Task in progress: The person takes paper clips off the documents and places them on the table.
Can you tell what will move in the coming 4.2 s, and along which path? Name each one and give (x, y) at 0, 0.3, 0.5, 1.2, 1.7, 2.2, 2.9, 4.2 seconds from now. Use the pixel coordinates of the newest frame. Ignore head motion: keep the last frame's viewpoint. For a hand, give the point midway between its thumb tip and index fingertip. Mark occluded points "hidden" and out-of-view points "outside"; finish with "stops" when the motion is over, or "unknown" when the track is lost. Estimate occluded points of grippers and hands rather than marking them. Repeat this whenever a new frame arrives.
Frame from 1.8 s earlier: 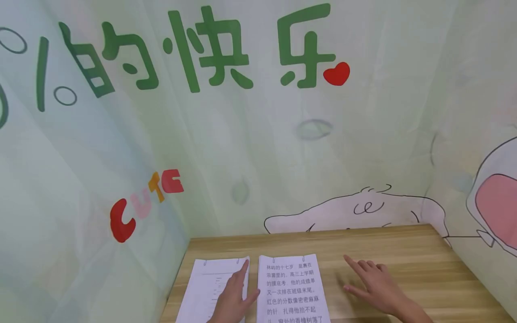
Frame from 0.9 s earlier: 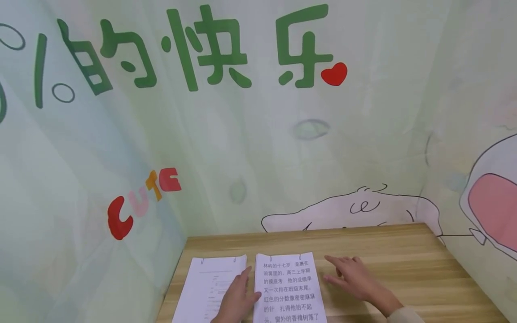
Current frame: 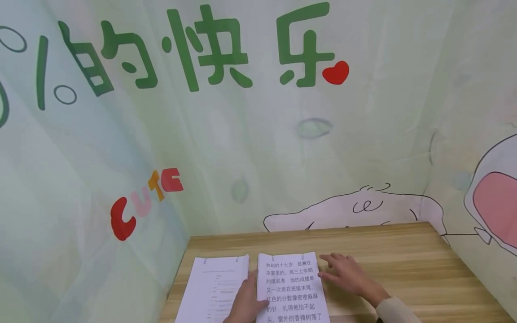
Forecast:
white document with large Chinese text: (291, 290) (291, 289) (292, 290) (292, 289) (293, 289) (296, 288) (302, 288) (303, 289)
green paper clip: (303, 257) (303, 257) (303, 257) (303, 257) (303, 257) (303, 257) (303, 257) (315, 250)
left hand: (254, 284) (256, 287) (257, 285) (252, 281) (254, 279) (255, 273) (258, 275) (258, 277)
right hand: (309, 263) (307, 263) (306, 264) (303, 257) (303, 258) (302, 248) (300, 237) (304, 247)

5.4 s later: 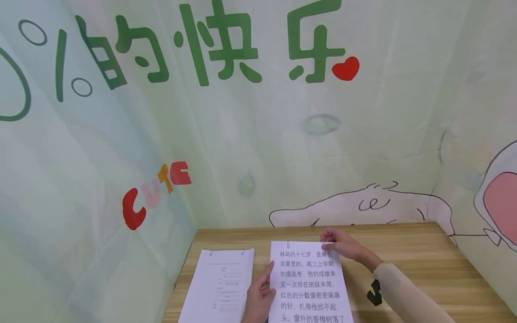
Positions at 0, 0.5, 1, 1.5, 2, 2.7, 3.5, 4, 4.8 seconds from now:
green paper clip: (324, 243) (324, 243) (326, 240) (329, 237) (334, 236) (339, 238) (346, 246) (348, 254) (348, 262)
right hand: (311, 243) (310, 240) (312, 240) (316, 238) (319, 235) (325, 237) (333, 246) (336, 253) (336, 262)

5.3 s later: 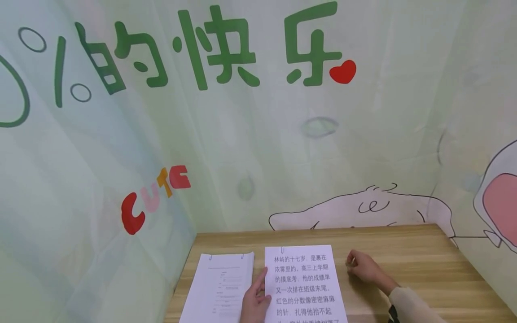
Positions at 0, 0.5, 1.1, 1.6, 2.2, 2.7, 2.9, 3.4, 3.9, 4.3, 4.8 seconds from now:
white document with large Chinese text: (303, 287) (303, 287) (304, 287) (305, 287) (305, 288) (307, 289) (308, 289) (311, 290) (313, 290) (316, 289) (318, 289)
left hand: (259, 281) (260, 280) (261, 281) (261, 281) (261, 282) (263, 283) (264, 284) (267, 286) (268, 285) (271, 284) (273, 283)
right hand: (337, 265) (336, 266) (337, 266) (334, 260) (325, 244) (320, 236) (317, 236) (309, 238) (301, 241) (296, 243) (293, 243)

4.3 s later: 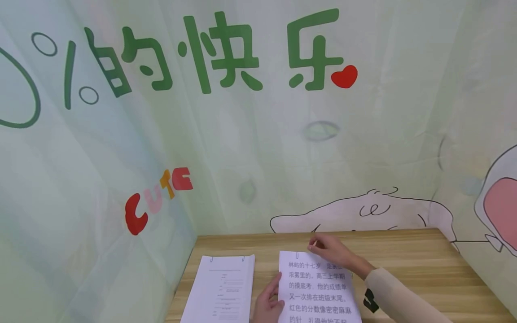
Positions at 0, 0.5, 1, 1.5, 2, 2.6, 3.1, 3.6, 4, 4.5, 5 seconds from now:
green paper clip: (297, 256) (297, 256) (297, 256) (301, 254) (300, 256) (302, 254) (305, 252) (303, 248) (302, 242) (301, 239) (302, 237)
right hand: (298, 245) (295, 245) (291, 250) (292, 254) (291, 256) (291, 254) (292, 256) (292, 253) (292, 250) (293, 247) (294, 245)

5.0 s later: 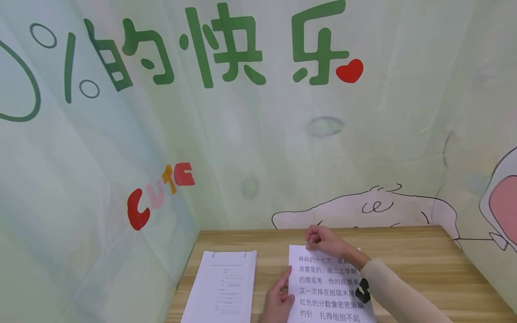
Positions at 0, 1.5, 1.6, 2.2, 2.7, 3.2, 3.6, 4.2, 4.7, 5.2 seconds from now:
white document with large Chinese text: (328, 287) (325, 288) (324, 288) (324, 288) (321, 289) (318, 288) (315, 288) (314, 288) stops
green paper clip: (309, 237) (332, 235) (333, 235) (342, 236) (349, 240) (356, 246) (360, 250) (362, 256) (358, 263) (357, 266)
left hand: (282, 279) (280, 281) (280, 281) (279, 281) (276, 283) (273, 281) (271, 281) (269, 281) stops
right hand: (296, 241) (318, 235) (319, 235) (328, 237) (334, 241) (342, 247) (346, 250) (349, 256) (348, 262) (347, 265)

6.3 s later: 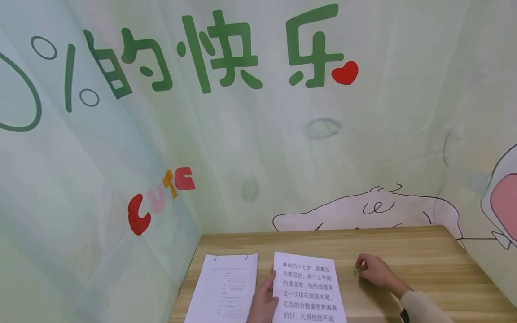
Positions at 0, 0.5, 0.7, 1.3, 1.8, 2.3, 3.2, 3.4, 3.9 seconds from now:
left hand: (266, 281) (266, 279) (266, 279) (266, 279) (265, 280) (261, 278) (246, 274) (239, 277) (222, 282)

